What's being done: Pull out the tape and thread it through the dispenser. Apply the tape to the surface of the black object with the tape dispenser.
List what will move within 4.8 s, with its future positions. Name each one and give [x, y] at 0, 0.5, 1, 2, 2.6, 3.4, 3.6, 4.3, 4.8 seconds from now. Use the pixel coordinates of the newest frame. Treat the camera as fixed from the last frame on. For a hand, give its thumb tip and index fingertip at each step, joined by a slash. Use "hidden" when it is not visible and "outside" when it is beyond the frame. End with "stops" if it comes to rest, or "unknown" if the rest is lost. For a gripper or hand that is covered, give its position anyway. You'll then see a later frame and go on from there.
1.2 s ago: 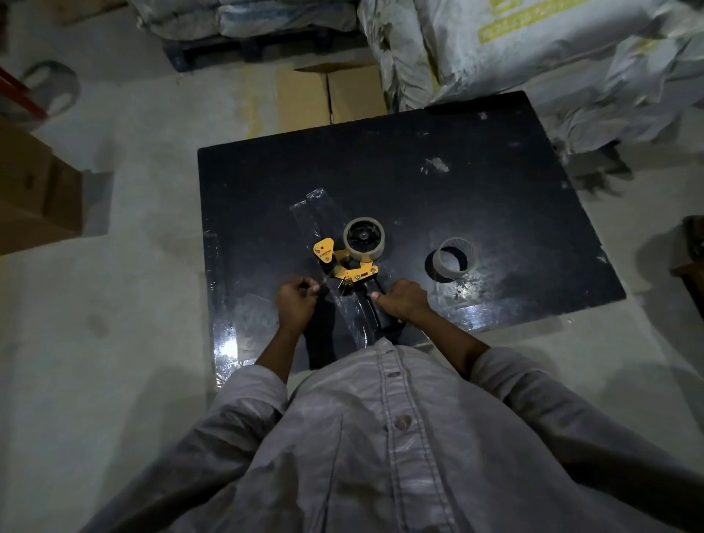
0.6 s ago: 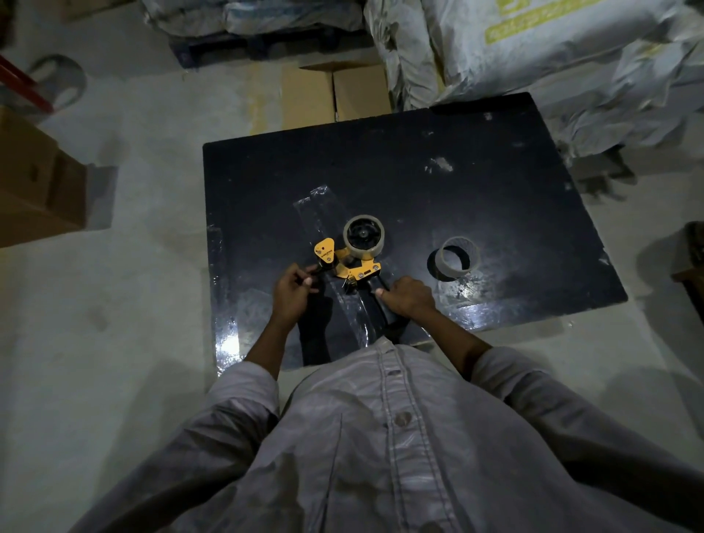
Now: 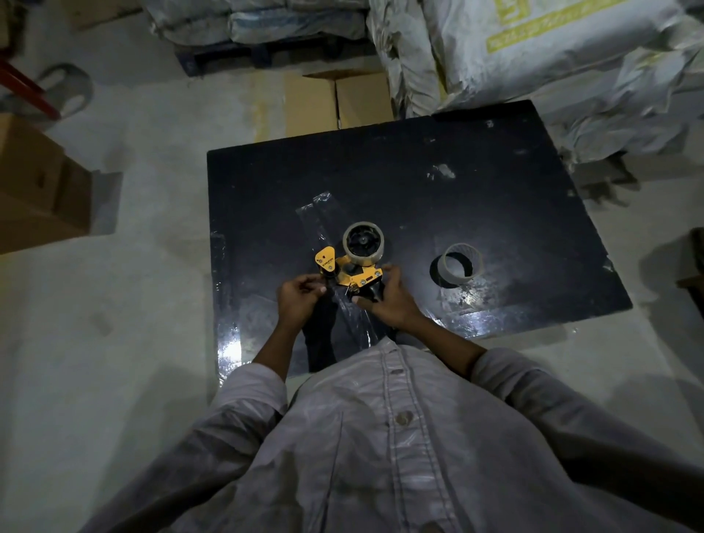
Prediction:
yellow tape dispenser with tape roll: [356, 267] [357, 268] [364, 270] [417, 253] [430, 280] [417, 266] [413, 267] [414, 272] [443, 299]
strip of clear tape: [333, 285] [334, 289] [340, 292] [339, 282] [360, 247] [368, 232] [368, 227] [370, 228] [379, 242]
left hand: [322, 292]/[319, 278] [318, 295]/[322, 285] [324, 300]/[329, 285] [289, 289]/[291, 284] [318, 215]/[330, 220] [358, 200]/[353, 196] [357, 201]/[350, 196] [348, 212]/[352, 187] [341, 214]/[350, 189]
right hand: [355, 298]/[381, 268] [355, 288]/[380, 264] [359, 279]/[395, 270] [408, 286]/[417, 285] [436, 311]/[447, 316] [429, 293]/[437, 289] [428, 295]/[436, 292] [431, 304]/[437, 300] [457, 333]/[470, 335]

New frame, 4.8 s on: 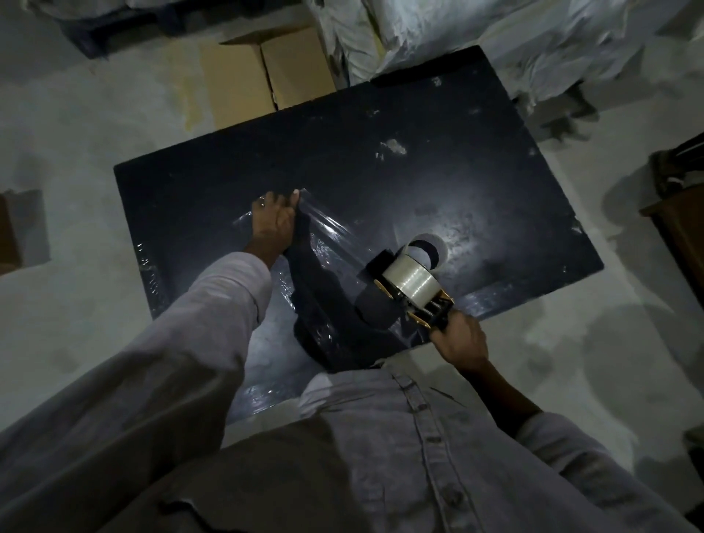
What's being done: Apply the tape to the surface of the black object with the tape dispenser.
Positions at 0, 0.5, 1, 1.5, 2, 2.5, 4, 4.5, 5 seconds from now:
yellow tape dispenser with tape roll: [412, 291] [435, 318] [463, 360] [452, 373] [456, 371] [460, 376] hidden [419, 302] [350, 247]
strip of clear tape: [337, 236] [348, 248] [356, 264] [356, 268] [360, 264] [361, 265] hidden [343, 246] [318, 219]
left hand: [287, 212]/[293, 182] [289, 225]/[301, 190] [282, 221]/[297, 186] [280, 225]/[301, 188] [280, 222]/[298, 185] [283, 213]/[296, 180] unknown
right hand: [430, 327]/[445, 324] [453, 352]/[466, 349] [476, 391]/[490, 402] [472, 406]/[482, 417] [456, 393]/[467, 412] [455, 391]/[461, 404] unknown

